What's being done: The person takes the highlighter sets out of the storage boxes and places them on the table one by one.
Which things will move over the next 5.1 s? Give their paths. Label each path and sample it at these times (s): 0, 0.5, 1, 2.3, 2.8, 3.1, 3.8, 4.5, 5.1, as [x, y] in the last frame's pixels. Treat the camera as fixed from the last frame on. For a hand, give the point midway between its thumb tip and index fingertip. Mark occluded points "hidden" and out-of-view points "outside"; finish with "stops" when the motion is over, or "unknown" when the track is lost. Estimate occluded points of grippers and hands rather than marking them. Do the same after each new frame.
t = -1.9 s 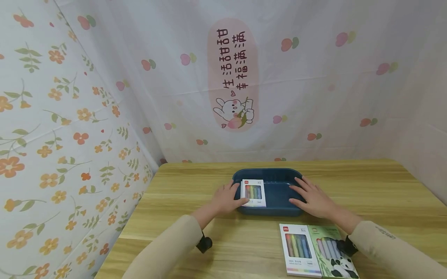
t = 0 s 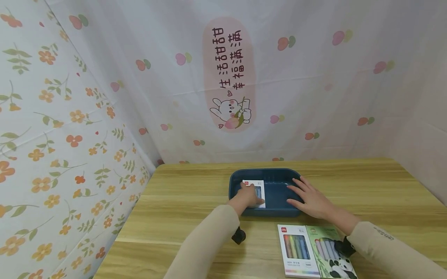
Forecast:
white highlighter set box: [254, 194] [257, 193] [256, 193] [264, 191] [265, 193] [264, 192] [259, 191] [258, 187] [254, 184]
left hand: [260, 194] [264, 194] [264, 193] [262, 196] [260, 189] [259, 191] [258, 192] [254, 184] [248, 179]

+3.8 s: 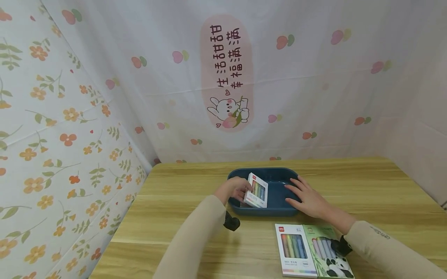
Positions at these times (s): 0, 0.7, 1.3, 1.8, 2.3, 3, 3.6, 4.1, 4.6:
white highlighter set box: [257, 191] [255, 187] [252, 183] [251, 185] [251, 194] [251, 219] [256, 243] [262, 245] [264, 246]
left hand: [255, 191] [252, 183] [246, 179] [244, 182] [243, 190] [244, 215] [249, 237] [254, 242] [256, 242]

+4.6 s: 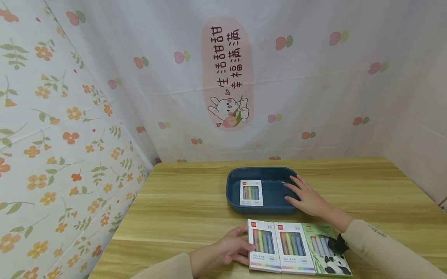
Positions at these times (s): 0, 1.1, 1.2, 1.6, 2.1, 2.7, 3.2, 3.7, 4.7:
left hand: [256, 240] [259, 249] [259, 250] [256, 241] [252, 212] [248, 178] [249, 177] [246, 181] [249, 195]

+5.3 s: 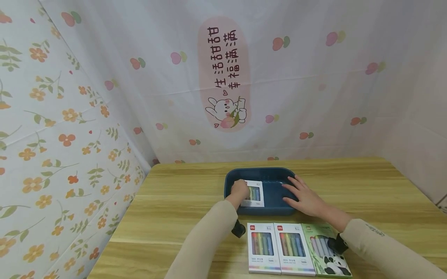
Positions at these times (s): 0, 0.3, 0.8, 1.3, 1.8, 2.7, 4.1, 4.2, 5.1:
white highlighter set box: [252, 194] [255, 193] [256, 192] [257, 188] [254, 185] [248, 188] [235, 216] [233, 218] [230, 236]
left hand: [249, 193] [249, 190] [253, 189] [251, 180] [247, 176] [239, 179] [227, 205] [226, 207] [223, 225]

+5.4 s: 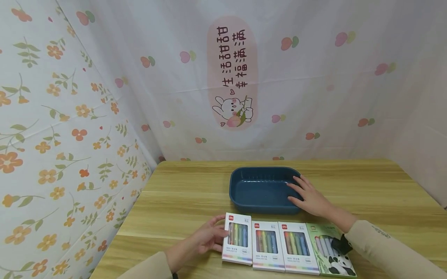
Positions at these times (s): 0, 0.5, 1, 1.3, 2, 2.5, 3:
left hand: [230, 225] [232, 227] [232, 231] [233, 232] [232, 234] [232, 234] [227, 212]

